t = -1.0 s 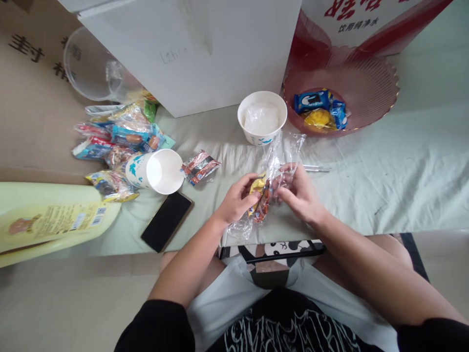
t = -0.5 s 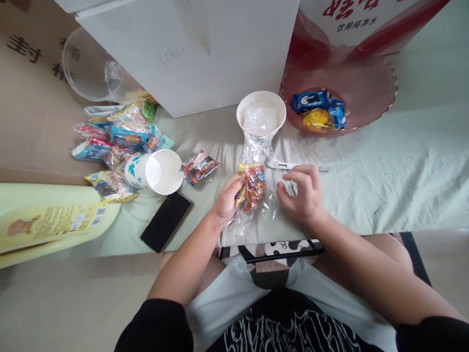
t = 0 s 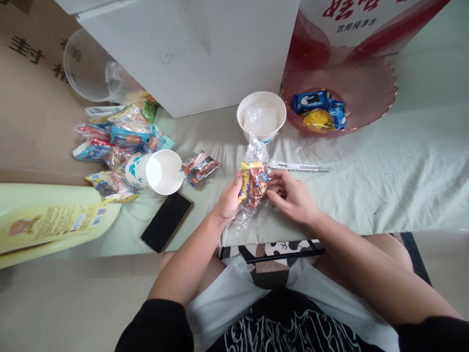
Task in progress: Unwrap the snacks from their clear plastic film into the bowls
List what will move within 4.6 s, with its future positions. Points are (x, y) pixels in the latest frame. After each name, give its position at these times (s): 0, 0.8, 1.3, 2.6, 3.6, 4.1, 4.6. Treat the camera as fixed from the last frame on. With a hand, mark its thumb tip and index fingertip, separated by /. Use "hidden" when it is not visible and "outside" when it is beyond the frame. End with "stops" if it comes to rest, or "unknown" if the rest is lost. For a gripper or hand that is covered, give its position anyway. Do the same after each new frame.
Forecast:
yellow and brown snack packets: (254, 185) (265, 184) (277, 170) (290, 165) (357, 94) (396, 53) (335, 86)
clear plastic film: (253, 186) (263, 194) (273, 196) (246, 178) (265, 187) stops
left hand: (243, 167)/(259, 177) (246, 174)/(259, 176) (263, 187)/(258, 190) (211, 162)/(208, 177) (251, 195)/(252, 205) stops
right hand: (265, 193)/(267, 180) (261, 202)/(265, 177) (269, 181)/(275, 171) (285, 178)/(274, 162) unknown

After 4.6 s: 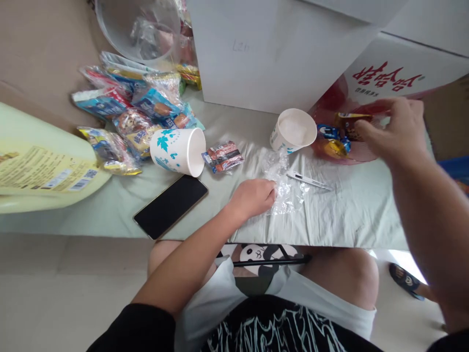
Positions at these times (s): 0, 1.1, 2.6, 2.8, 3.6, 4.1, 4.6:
clear plastic film: (287, 186) (306, 174) (310, 188) (313, 184) (299, 213) (290, 200) (289, 183)
left hand: (271, 191)/(269, 200) (278, 182)/(273, 196) (274, 160)/(256, 188) (270, 166)/(263, 191) (268, 185)/(282, 197) (259, 169)/(259, 177) (261, 166)/(260, 169)
right hand: (353, 125)/(372, 105) (332, 183)/(324, 189) (339, 190)/(358, 175) (346, 193)/(368, 189) (361, 201)/(362, 197) (337, 184)/(339, 183) (326, 173)/(334, 167)

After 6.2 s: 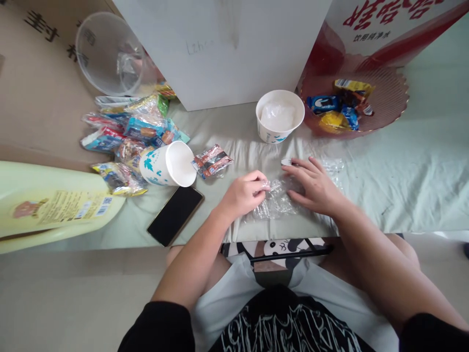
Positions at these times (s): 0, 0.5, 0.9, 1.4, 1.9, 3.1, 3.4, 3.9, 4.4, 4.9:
clear plastic film: (282, 194) (281, 191) (278, 191) (282, 199) (277, 197) (287, 174) (278, 180) (278, 180) (278, 186) (277, 188)
left hand: (261, 189)/(267, 194) (259, 183)/(266, 187) (255, 180)/(259, 183) (261, 186)/(266, 190) (258, 182)/(260, 186) (293, 194)/(289, 189) (272, 181)/(272, 185) (274, 183)/(273, 189) (272, 178)/(272, 187) (265, 173)/(273, 188)
right hand: (289, 189)/(280, 170) (295, 175)/(288, 164) (292, 176)/(287, 162) (289, 188)/(277, 169) (287, 189)/(280, 177) (294, 177)/(300, 182) (288, 187)/(297, 162) (290, 184)/(287, 187) (294, 182)/(289, 184) (295, 181)/(290, 184)

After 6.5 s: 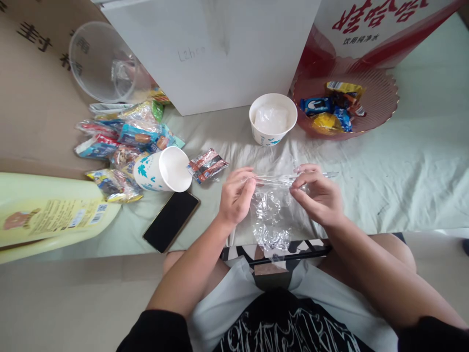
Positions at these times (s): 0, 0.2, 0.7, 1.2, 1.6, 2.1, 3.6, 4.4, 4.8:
clear plastic film: (273, 200) (270, 201) (266, 194) (273, 197) (273, 195) (274, 188) (277, 189) (281, 172) (278, 189)
left hand: (255, 177)/(266, 189) (251, 177)/(265, 189) (244, 173)/(254, 158) (265, 189)/(269, 202) (277, 199)/(280, 196) (258, 179)/(261, 188) (263, 181)/(258, 176) (265, 177)/(255, 180) (269, 189)/(266, 189)
right hand: (290, 188)/(292, 190) (292, 188)/(291, 188) (290, 188)/(284, 179) (299, 183)/(295, 176) (291, 184)/(290, 172) (283, 193)/(297, 159) (289, 185)/(297, 193) (289, 180)/(301, 192) (286, 189)/(298, 188)

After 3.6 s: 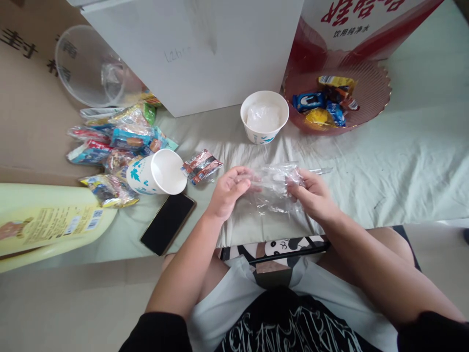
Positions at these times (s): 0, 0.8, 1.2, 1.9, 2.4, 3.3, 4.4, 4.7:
clear plastic film: (270, 188) (273, 171) (270, 188) (270, 186) (270, 194) (270, 195) (264, 198) (223, 177)
left hand: (254, 180)/(251, 175) (257, 176)/(249, 180) (262, 188)/(260, 188) (247, 179)/(242, 182) (255, 185)/(247, 187) (266, 192)/(265, 182) (270, 188)/(258, 191) (227, 173)/(211, 170)
right hand: (282, 184)/(291, 191) (282, 178)/(295, 189) (280, 188)/(292, 186) (290, 184)/(282, 172) (295, 183)/(292, 197) (273, 195)/(284, 196) (272, 200)/(277, 194) (275, 195)/(273, 187)

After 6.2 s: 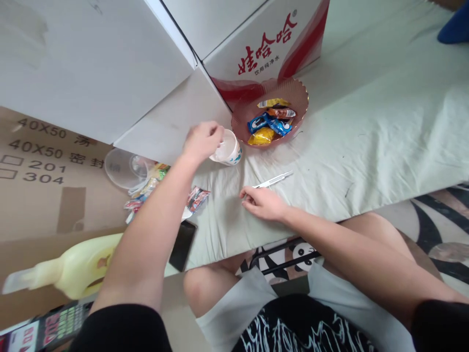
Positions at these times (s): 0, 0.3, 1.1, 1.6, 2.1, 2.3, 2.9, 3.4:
film-wrapped red and blue snack pack: (198, 198) (200, 199) (213, 200) (225, 195) (242, 201) (244, 200) (240, 200) (237, 203)
white utility knife: (272, 181) (272, 181) (267, 184) (252, 162) (254, 176) (251, 183) (273, 143) (258, 174)
left hand: (222, 131)/(221, 140) (205, 188)/(198, 178) (201, 196)/(219, 184) (213, 210)/(210, 182) (226, 204)/(234, 189) (228, 201)/(232, 183) (223, 203)/(231, 185) (219, 200)/(226, 189)
right hand: (245, 203)/(240, 200) (245, 203)/(240, 200) (273, 183)/(269, 180) (246, 183)/(251, 180) (241, 191)/(251, 181) (234, 201)/(246, 190) (266, 166)/(262, 157) (253, 192)/(248, 182)

